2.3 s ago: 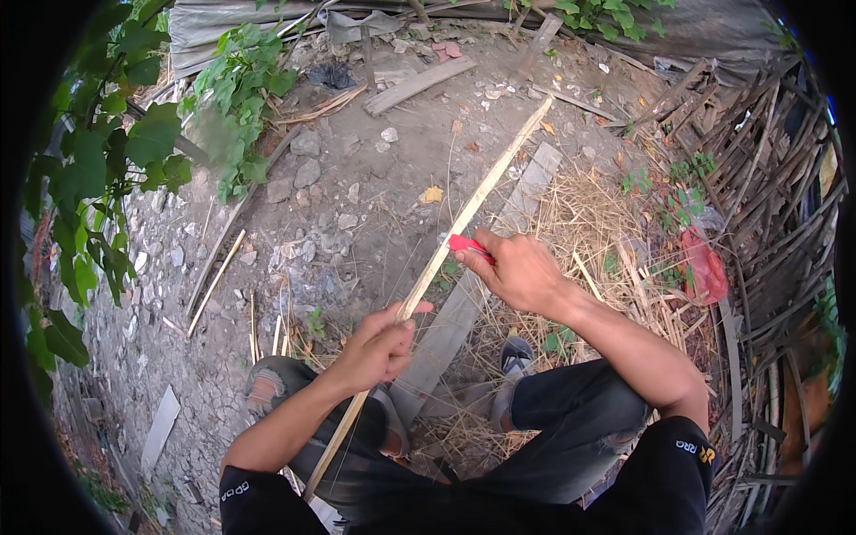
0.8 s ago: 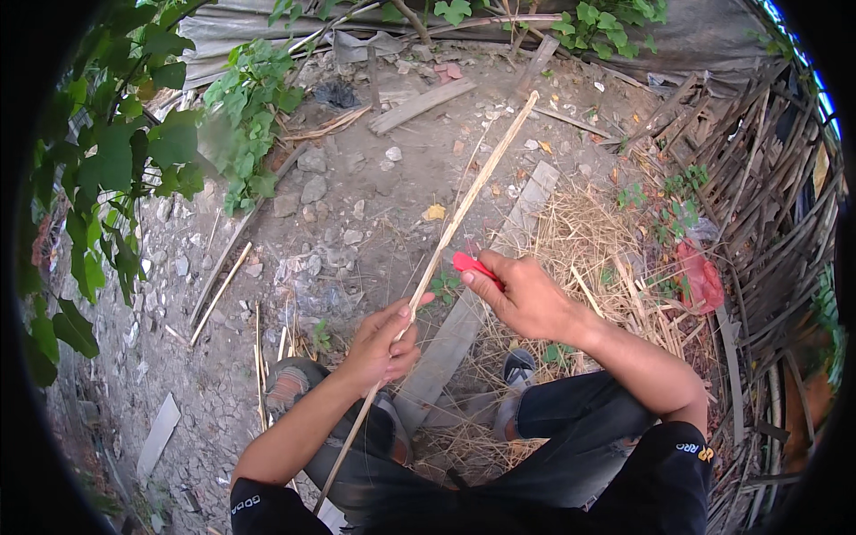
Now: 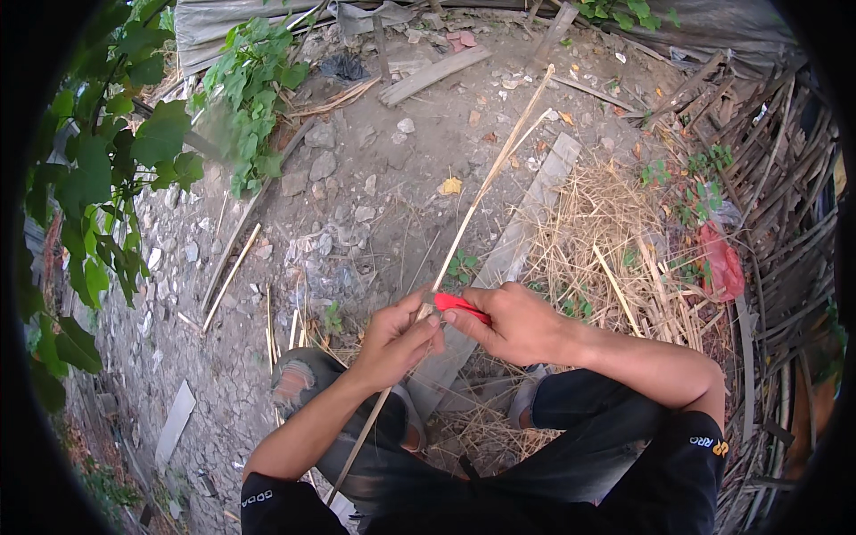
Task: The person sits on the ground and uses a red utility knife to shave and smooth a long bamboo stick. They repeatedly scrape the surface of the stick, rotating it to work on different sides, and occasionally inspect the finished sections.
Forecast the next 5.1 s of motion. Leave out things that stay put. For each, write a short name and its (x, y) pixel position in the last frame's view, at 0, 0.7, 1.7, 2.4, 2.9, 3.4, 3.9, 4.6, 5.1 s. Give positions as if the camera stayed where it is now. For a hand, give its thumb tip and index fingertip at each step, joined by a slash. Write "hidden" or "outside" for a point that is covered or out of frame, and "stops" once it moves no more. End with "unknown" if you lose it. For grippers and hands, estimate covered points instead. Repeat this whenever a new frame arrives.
long bamboo stick: (439, 280) (438, 290) (439, 307) (438, 300) (438, 290) (437, 285) (446, 283) (431, 280) (435, 279)
red utility knife: (465, 309) (485, 257) (495, 267) (521, 233) (492, 272) (514, 230) (520, 272) (548, 238) (554, 231)
left hand: (435, 320)/(444, 290) (434, 327)/(441, 308) (430, 350)/(438, 332) (424, 346)/(443, 322) (414, 338)/(436, 320) (410, 323)/(436, 319) (394, 336)/(434, 341) (399, 323)/(430, 322) (401, 323)/(433, 322)
right hand: (455, 320)/(474, 320) (471, 274)/(490, 274) (484, 271)/(500, 278) (510, 241)/(532, 237) (477, 281)/(500, 286) (502, 238)/(521, 235) (511, 242)/(529, 286) (548, 243)/(524, 232) (555, 234)/(530, 214)

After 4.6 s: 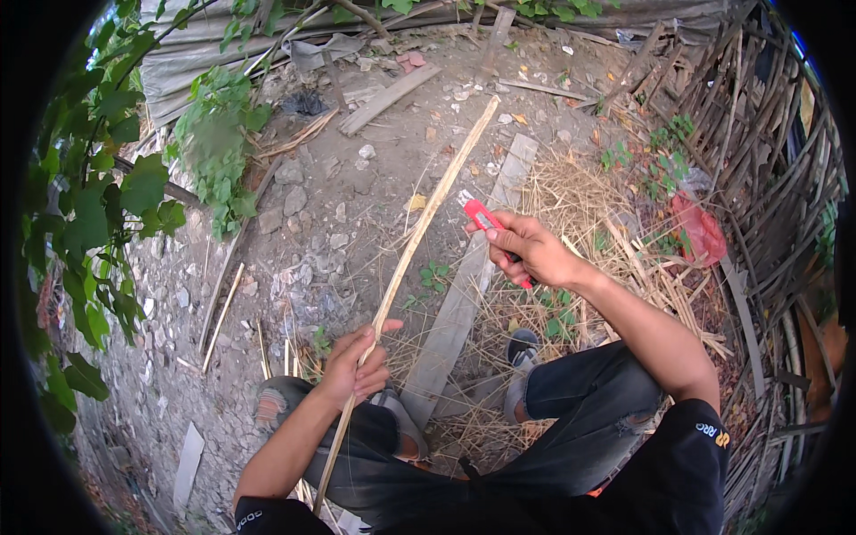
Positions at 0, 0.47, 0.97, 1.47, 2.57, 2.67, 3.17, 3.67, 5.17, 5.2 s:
long bamboo stick: (393, 286) (396, 285) (393, 284) (389, 282) (384, 280) (384, 279) (426, 272) (432, 282) (404, 292) (405, 291)
red utility knife: (492, 230) (496, 222) (490, 227) (493, 218) (491, 231) (494, 233) (513, 208) (495, 218) (439, 288) (440, 286)
right hand: (491, 234)/(470, 229) (496, 225)/(473, 211) (491, 246)/(471, 202) (494, 221)/(475, 202) (500, 256)/(468, 206) (504, 258)/(467, 206) (485, 216)/(488, 198) (466, 220)/(466, 231) (432, 297)/(458, 295) (431, 296)/(457, 294)

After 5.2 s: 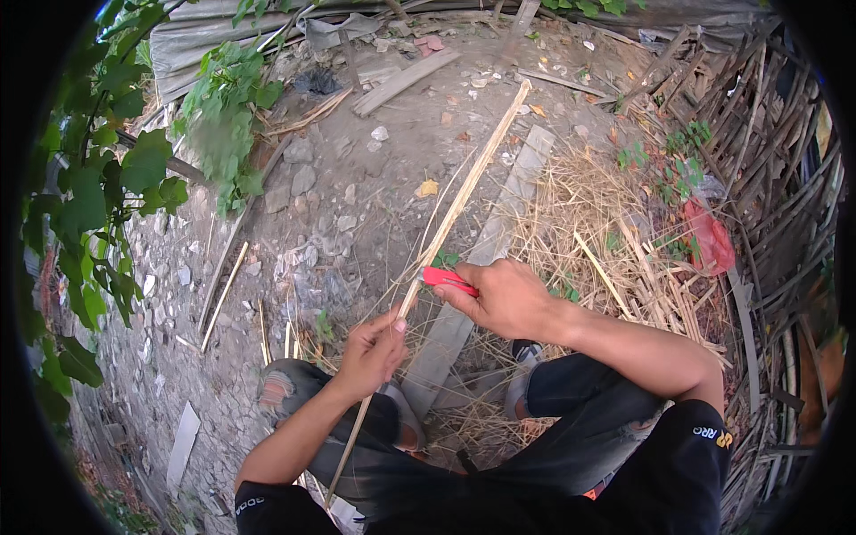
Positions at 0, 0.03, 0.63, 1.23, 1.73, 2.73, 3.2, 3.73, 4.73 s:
long bamboo stick: (416, 282) (417, 282) (411, 284) (413, 294) (412, 289) (424, 288) (421, 288) (429, 292) (428, 296)
red utility knife: (453, 281) (454, 279) (455, 258) (467, 246) (463, 256) (499, 215) (488, 217) (515, 210) (523, 207)
left hand: (400, 323)/(414, 299) (402, 324)/(415, 299) (388, 322)/(413, 307) (402, 329)/(416, 307) (394, 327)/(415, 310) (401, 340)/(415, 316) (391, 336)/(415, 319) (398, 345)/(417, 322) (396, 348)/(416, 330)
right hand: (445, 291)/(472, 289) (445, 289)/(471, 288) (443, 264)/(462, 279) (458, 257)/(488, 251) (452, 266)/(471, 269) (489, 225)/(515, 224) (485, 219)/(493, 256) (502, 212)/(525, 230) (507, 208)/(534, 234)

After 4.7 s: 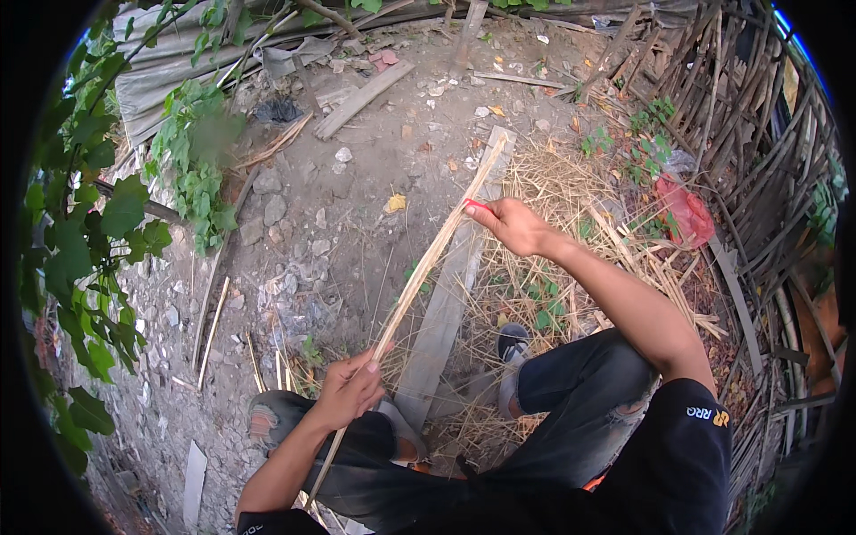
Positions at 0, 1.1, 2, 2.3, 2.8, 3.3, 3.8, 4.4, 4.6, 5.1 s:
long bamboo stick: (400, 309) (399, 317) (403, 318) (409, 319) (405, 311) (411, 324) (411, 329) (417, 331) (412, 343) (411, 358)
red utility knife: (484, 210) (483, 210) (496, 209) (514, 196) (497, 196) (515, 198) (531, 199) (549, 211) (538, 197) (547, 191)
left hand: (375, 364)/(392, 344) (371, 367)/(390, 349) (371, 377)/(390, 356) (376, 380)/(393, 359) (367, 376)/(387, 359) (375, 380)/(394, 365) (374, 389)/(391, 368) (380, 388)/(398, 366) (388, 385)/(401, 361) (397, 387)/(412, 360)
right hand: (468, 213)/(499, 234) (476, 203)/(498, 235) (480, 209)/(504, 236) (500, 198)/(528, 209) (491, 194)/(513, 227) (509, 193)/(533, 222) (517, 202)/(541, 206) (537, 179)/(553, 212) (526, 192)/(547, 218) (539, 186)/(558, 210)

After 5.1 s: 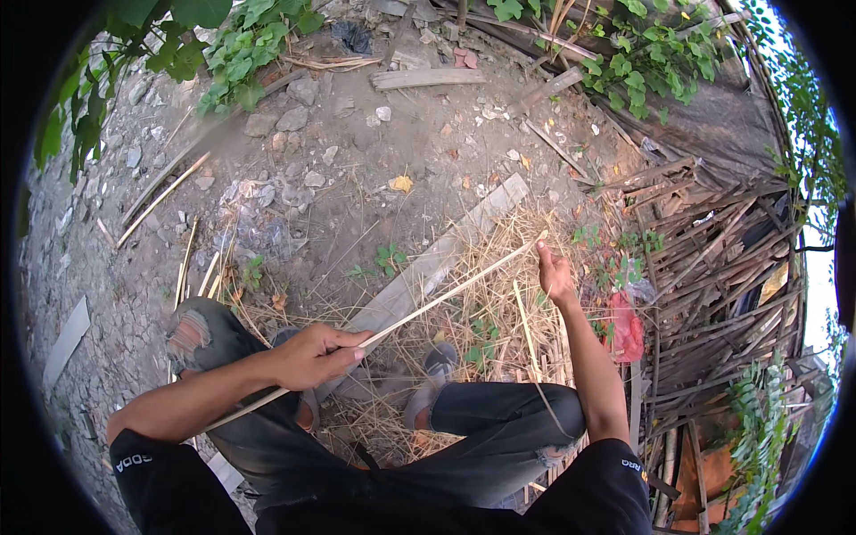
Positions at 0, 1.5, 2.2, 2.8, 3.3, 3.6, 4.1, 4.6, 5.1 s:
long bamboo stick: (385, 332) (358, 307) (387, 317) (390, 324) (398, 321) (407, 302) (421, 277) (422, 285) (408, 286)
red utility knife: (543, 251) (544, 268) (534, 251) (554, 245) (577, 291) (565, 268) (524, 229) (525, 229) (585, 235)
thin bamboo sliver: (543, 397) (522, 257) (574, 283) (624, 171) (631, 272) hidden hidden hidden hidden
left hand: (361, 354)/(383, 334) (341, 332)/(355, 312) (348, 348)/(365, 330) (345, 357)/(356, 336) (343, 359)/(354, 337) (354, 330)/(376, 326) (383, 309)/(400, 302) (388, 329)/(399, 304) (375, 326)/(388, 315)
right hand: (540, 244)/(542, 270) (529, 279)/(540, 274) (527, 252)/(532, 247) (545, 236)/(543, 251) (581, 270)/(574, 276) (552, 255)/(553, 278) (498, 217)/(498, 232) (496, 227)/(493, 243) (563, 217)/(558, 230)

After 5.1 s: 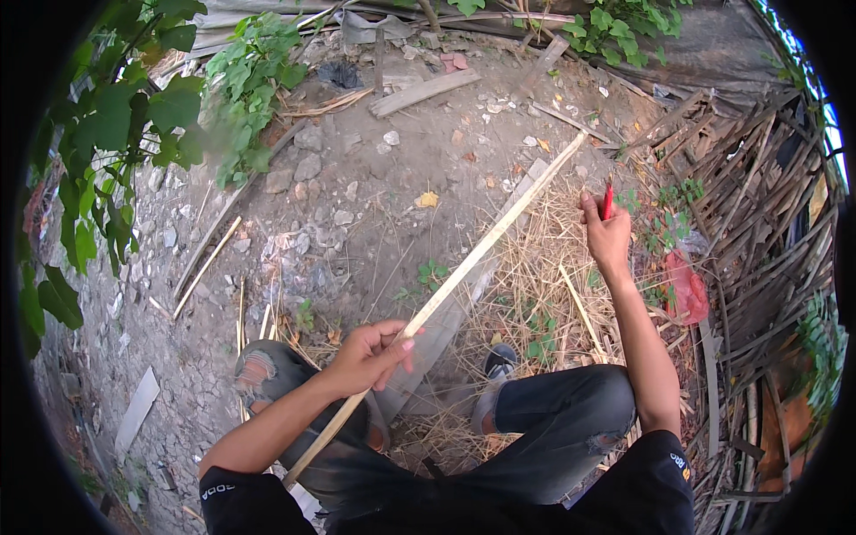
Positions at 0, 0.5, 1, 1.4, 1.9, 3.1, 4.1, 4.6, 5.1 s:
long bamboo stick: (436, 300) (416, 285) (413, 295) (441, 329) (442, 308) (453, 327) (430, 311) (429, 284) (435, 296)
red utility knife: (607, 206) (432, 308) (454, 274) (598, 224) (625, 188) (621, 216) (608, 219) (460, 306) (495, 251)
left hand: (409, 344)/(423, 330) (410, 314)/(426, 294) (400, 324)/(417, 311) (390, 377)/(411, 363) (393, 356)/(419, 343) (391, 377)/(414, 363) (397, 348)/(413, 330) (425, 315)/(429, 289) (419, 333)/(425, 307)
right hand: (580, 193)/(580, 207) (424, 319)/(448, 321) (441, 276)/(469, 291) (592, 215)/(598, 247) (619, 184)/(623, 204) (613, 218)/(617, 219) (603, 210)/(601, 232) (447, 315)/(461, 314) (482, 251)/(497, 270)

